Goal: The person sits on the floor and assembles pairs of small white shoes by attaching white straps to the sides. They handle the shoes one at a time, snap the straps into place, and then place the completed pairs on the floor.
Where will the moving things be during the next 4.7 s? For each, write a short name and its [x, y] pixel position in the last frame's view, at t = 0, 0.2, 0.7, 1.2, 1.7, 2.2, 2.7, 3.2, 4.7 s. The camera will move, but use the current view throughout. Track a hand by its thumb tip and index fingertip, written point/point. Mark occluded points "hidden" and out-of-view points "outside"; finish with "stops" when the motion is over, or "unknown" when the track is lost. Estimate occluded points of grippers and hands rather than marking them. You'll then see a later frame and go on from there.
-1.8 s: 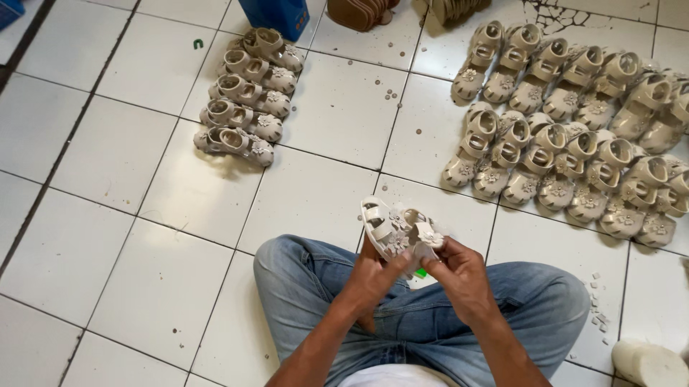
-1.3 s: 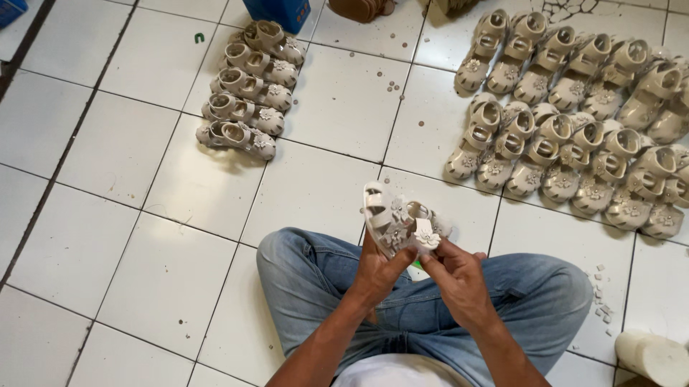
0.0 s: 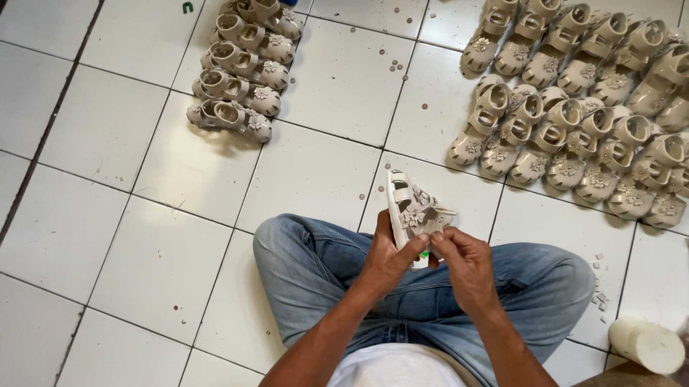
small cream sandal with flowers: [411, 217] [403, 225] [419, 210] [405, 214] [376, 220] [376, 225] [376, 224] [377, 223] [409, 226]
left hand: [426, 237]/[406, 211] [401, 235]/[390, 202] [401, 228]/[378, 197] [385, 213]/[385, 196] [346, 203]/[366, 197] [343, 206]/[364, 200] [345, 207]/[365, 200] [348, 207]/[366, 201] [398, 208]/[401, 209]
right hand: [435, 236]/[424, 243] [433, 246]/[421, 252] [438, 237]/[426, 240] [439, 223]/[449, 201] [432, 261]/[424, 247] [442, 262]/[431, 241] [441, 258]/[430, 246] [439, 250]/[430, 243] [416, 256]/[415, 242]

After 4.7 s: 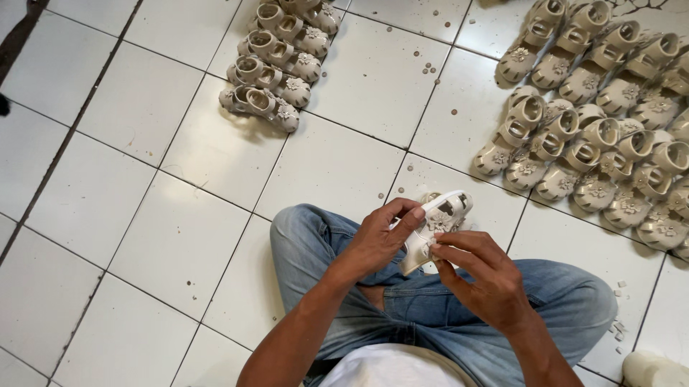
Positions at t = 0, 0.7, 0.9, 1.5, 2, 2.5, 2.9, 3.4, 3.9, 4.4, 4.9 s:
small cream sandal with flowers: [433, 229] [425, 248] [424, 235] [410, 247] [382, 219] [359, 182] stops
small cream sandal with flowers: [454, 213] [454, 213] [454, 213] [454, 213] [454, 213] [444, 212] [461, 232] [469, 225] [485, 225] [496, 255] [472, 265]
left hand: [421, 211]/[423, 212] [408, 207]/[422, 230] [404, 215]/[425, 207] [386, 203]/[436, 225] [360, 183]/[398, 190] [357, 181]/[366, 185] [429, 234]/[429, 224] [426, 217]/[436, 228] [447, 219]/[455, 232] [419, 222]/[426, 233] [396, 216]/[406, 230]
right hand: [434, 261]/[436, 246] [439, 245]/[445, 234] [455, 220]/[453, 210] [446, 233]/[442, 213] [471, 236]/[469, 224] [440, 223]/[442, 221] [454, 250]/[455, 243] [432, 237]/[462, 215] [471, 224]/[474, 222] [551, 209]/[529, 211] [516, 228]/[506, 211]

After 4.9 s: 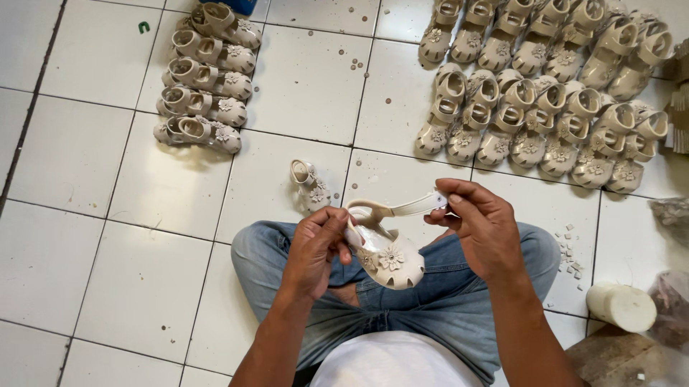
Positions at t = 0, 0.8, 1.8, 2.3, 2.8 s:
small cream sandal with flowers: [383, 247] [391, 255] [383, 231] [383, 233] [372, 235]
left hand: [339, 214]/[353, 224] [347, 219]/[359, 230] [371, 220]/[377, 217] [369, 221]/[374, 219] [347, 220]/[359, 200]
right hand: [454, 199]/[442, 186] [447, 205]/[442, 197] [389, 241]/[394, 226] [400, 230]/[416, 204] [390, 240]/[385, 223]

